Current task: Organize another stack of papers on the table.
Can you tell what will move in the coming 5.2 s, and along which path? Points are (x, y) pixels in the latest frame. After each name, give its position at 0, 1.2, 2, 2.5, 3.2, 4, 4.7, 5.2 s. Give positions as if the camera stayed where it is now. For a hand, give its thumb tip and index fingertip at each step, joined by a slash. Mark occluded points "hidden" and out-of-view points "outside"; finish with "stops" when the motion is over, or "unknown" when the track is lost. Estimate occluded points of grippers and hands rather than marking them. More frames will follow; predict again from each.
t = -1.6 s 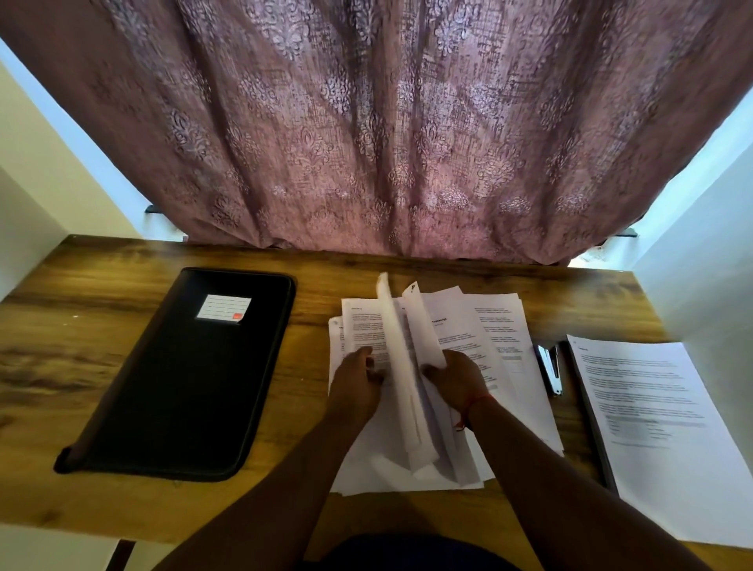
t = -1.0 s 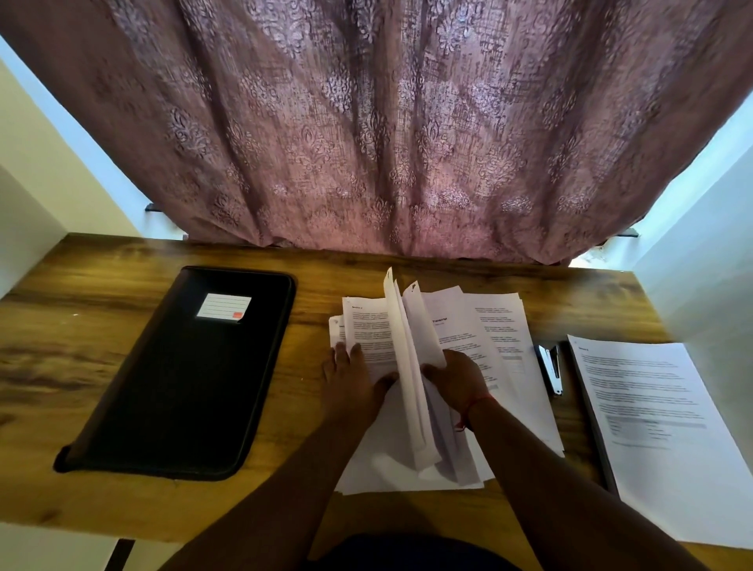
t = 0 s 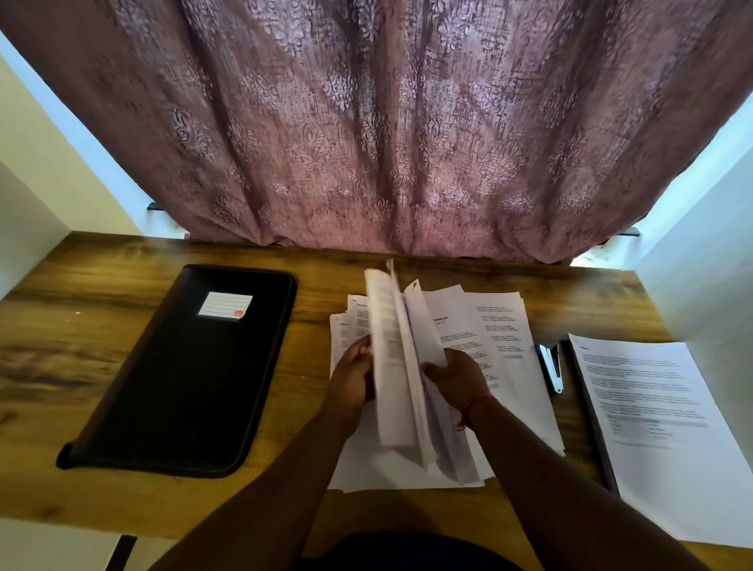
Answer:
sheaf of papers with transcript title page: (473, 377) (471, 376) (471, 379) (499, 359) (434, 372) (480, 371) (481, 374) (481, 378)
printed sheet: (388, 363) (365, 341) (419, 277) (404, 338) (415, 373) hidden hidden hidden
left hand: (376, 350)/(382, 341) (379, 355)/(367, 344) (415, 255)/(409, 267) (342, 337)/(344, 334) (411, 379)/(412, 356) (367, 361)/(353, 344) (370, 355)/(352, 335) (365, 358)/(348, 341)
right hand: (426, 363)/(428, 366) (423, 363)/(433, 355) (423, 355)/(430, 350) (491, 341)/(494, 333) (397, 338)/(403, 344) (435, 361)/(434, 356) (428, 360)/(435, 362) (418, 368)/(426, 374)

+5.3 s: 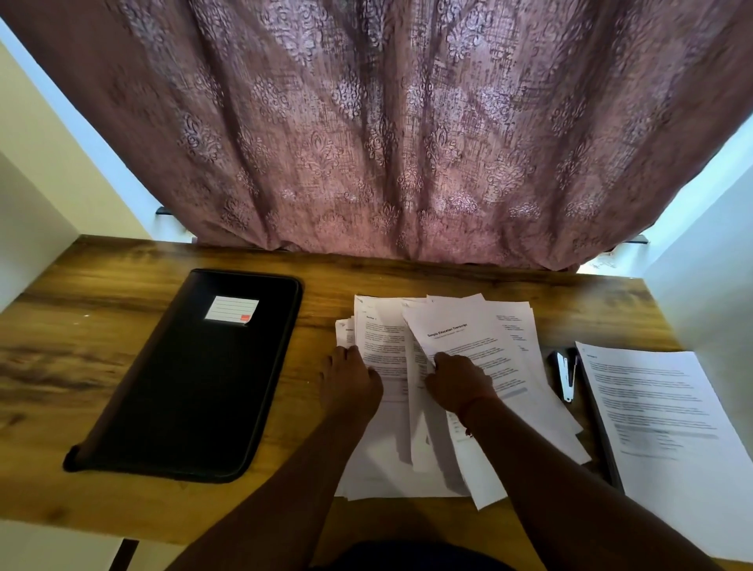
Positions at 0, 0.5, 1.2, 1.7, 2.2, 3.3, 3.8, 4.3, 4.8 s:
loose pile of printed papers: (400, 406) (400, 406) (398, 405) (398, 404) (402, 405) (401, 406) (405, 406) (408, 409) (408, 427)
printed sheet: hidden hidden hidden hidden hidden hidden (384, 359) (392, 353) (437, 299)
left hand: (371, 365)/(356, 350) (370, 366)/(354, 355) (366, 361)/(357, 358) (371, 362)/(358, 356) (394, 366)/(391, 354) (383, 359)/(382, 354) (404, 375)/(372, 353) (407, 364)/(399, 361) (463, 313)/(466, 297)
right hand: (425, 375)/(430, 376) (424, 371)/(425, 367) (434, 367)/(437, 364) (434, 370)/(437, 366) (442, 369)/(443, 364) (443, 369)/(443, 363) (445, 367)/(448, 362) (446, 367)/(448, 361) (442, 362)/(440, 366)

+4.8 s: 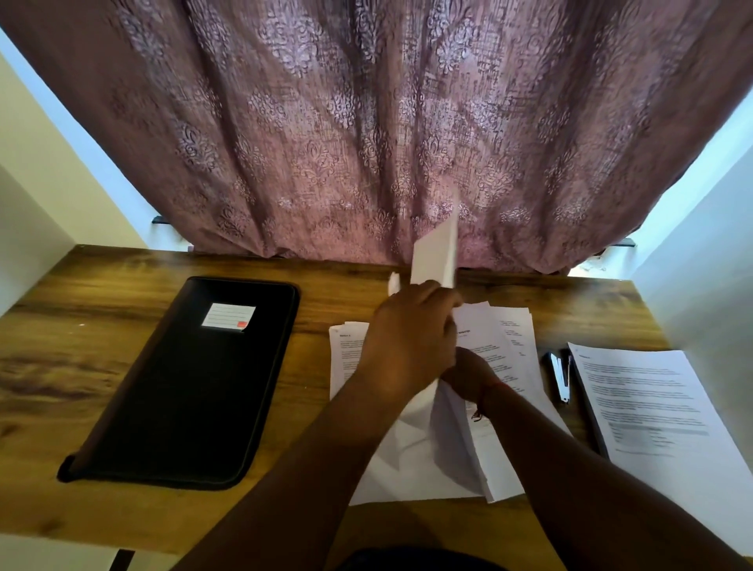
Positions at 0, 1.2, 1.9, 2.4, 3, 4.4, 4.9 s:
sheaf of papers with transcript title page: (492, 391) (440, 386) (471, 389) (475, 388) stops
loose pile of printed papers: (409, 430) (409, 430) (387, 403) (397, 402) (403, 403) (411, 401) (412, 401)
printed sheet: (429, 300) (419, 385) hidden hidden hidden hidden hidden
printed sheet: hidden hidden hidden (352, 406) (367, 406) (375, 395) (372, 395)
left hand: (455, 313)/(457, 297) (416, 384)/(420, 370) (355, 363)/(343, 348) (377, 358)/(376, 347) (392, 373)/(358, 358) (370, 345)/(377, 354) (369, 344)/(372, 358)
right hand: (437, 364)/(434, 369) (409, 344)/(410, 347) (438, 362)/(435, 363) (440, 359)/(438, 360) stops

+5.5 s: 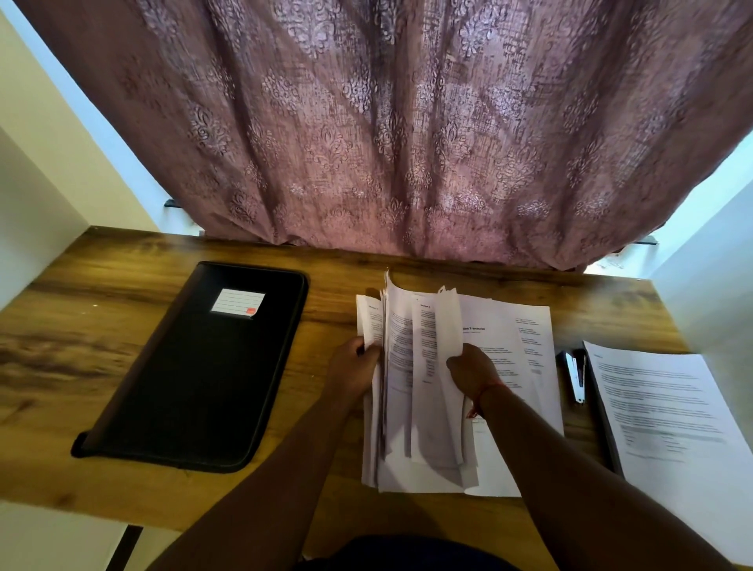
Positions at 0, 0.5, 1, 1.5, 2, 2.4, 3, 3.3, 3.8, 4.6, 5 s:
sheaf of papers with transcript title page: (485, 386) (485, 385) (490, 390) (501, 369) (425, 426) (428, 358) (423, 319) (425, 322) (420, 323) (421, 313) (426, 314)
loose pile of printed papers: (412, 394) (408, 395) (445, 426) stops
printed sheet: (372, 386) (363, 379) (394, 251) (421, 414) hidden hidden hidden hidden hidden hidden hidden
left hand: (377, 342)/(376, 343) (368, 330)/(365, 331) (334, 260)/(320, 243) (371, 373)/(372, 361) (376, 383)/(375, 373) (379, 319)/(377, 302) (374, 271)/(361, 250) (376, 249)/(361, 214) (370, 239)/(363, 247) (369, 246)/(366, 236) (371, 245)/(371, 240)
right hand: (450, 356)/(447, 354) (449, 350)/(445, 347) (470, 343)/(466, 343) (463, 339)/(464, 333) (386, 400)/(389, 388) (472, 318)/(468, 308) (478, 288)/(476, 274) (471, 275)/(472, 261) (471, 258)/(474, 251) (473, 265)/(476, 252) (474, 255)/(475, 245)

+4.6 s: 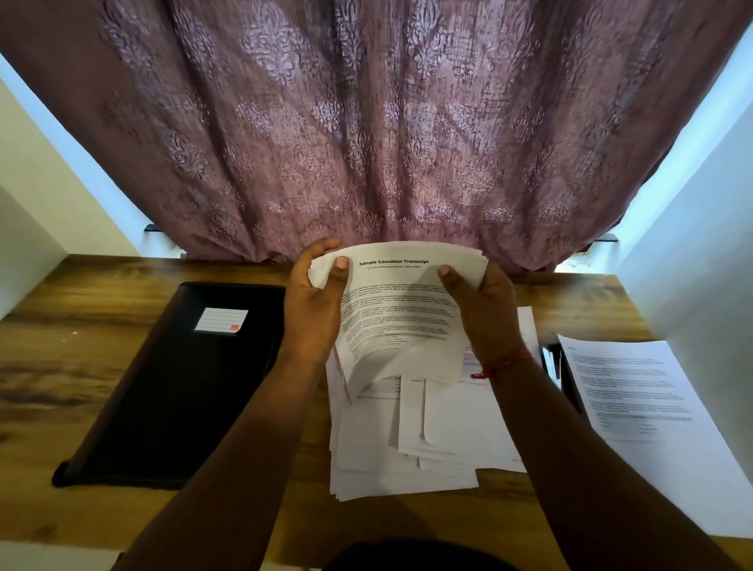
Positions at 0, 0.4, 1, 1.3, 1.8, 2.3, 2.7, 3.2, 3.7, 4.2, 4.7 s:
sheaf of papers with transcript title page: (398, 313) (402, 314) (401, 308) (399, 308) (402, 313) (404, 298) (397, 319) (400, 314) (403, 311) (400, 320) (401, 317)
left hand: (345, 253)/(341, 243) (346, 251)/(346, 247) (365, 265)/(372, 265) (365, 272)/(372, 277) (343, 246)/(351, 247) (360, 249)/(367, 251) (365, 281)/(372, 286) (342, 249)/(348, 243) (363, 268)/(365, 264) (370, 287)/(374, 284) (358, 279)/(363, 274)
right hand: (444, 265)/(446, 252) (444, 255)/(444, 246) (432, 276)/(431, 271) (430, 285)/(430, 282) (445, 252)/(440, 241) (441, 258)/(440, 252) (432, 288)/(433, 289) (448, 256)/(442, 241) (438, 272)/(436, 260) (430, 296)/(429, 292) (444, 281)/(441, 276)

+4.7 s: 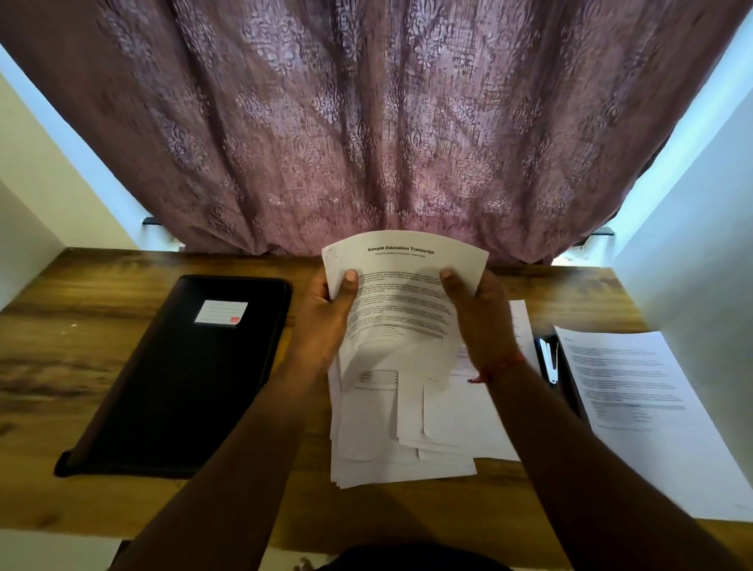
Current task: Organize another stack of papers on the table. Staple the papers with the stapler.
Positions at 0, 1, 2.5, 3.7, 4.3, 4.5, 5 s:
sheaf of papers with transcript title page: (400, 306) (401, 297) (396, 298) (397, 303) (402, 336) (403, 346) (408, 373)
silver and black stapler: (549, 359) (549, 359) (549, 359) (549, 359) (549, 359) (549, 359) (546, 344)
left hand: (358, 268)/(363, 263) (368, 260)/(375, 258) (356, 254)/(366, 254) (353, 264)/(364, 267) (365, 311)/(371, 309) (364, 318)/(369, 316) (374, 335)/(371, 329)
right hand: (442, 270)/(439, 266) (433, 265)/(431, 261) (429, 264)/(430, 251) (423, 270)/(419, 263) (432, 296)/(426, 289) (487, 291)/(479, 299) (537, 362)/(542, 340)

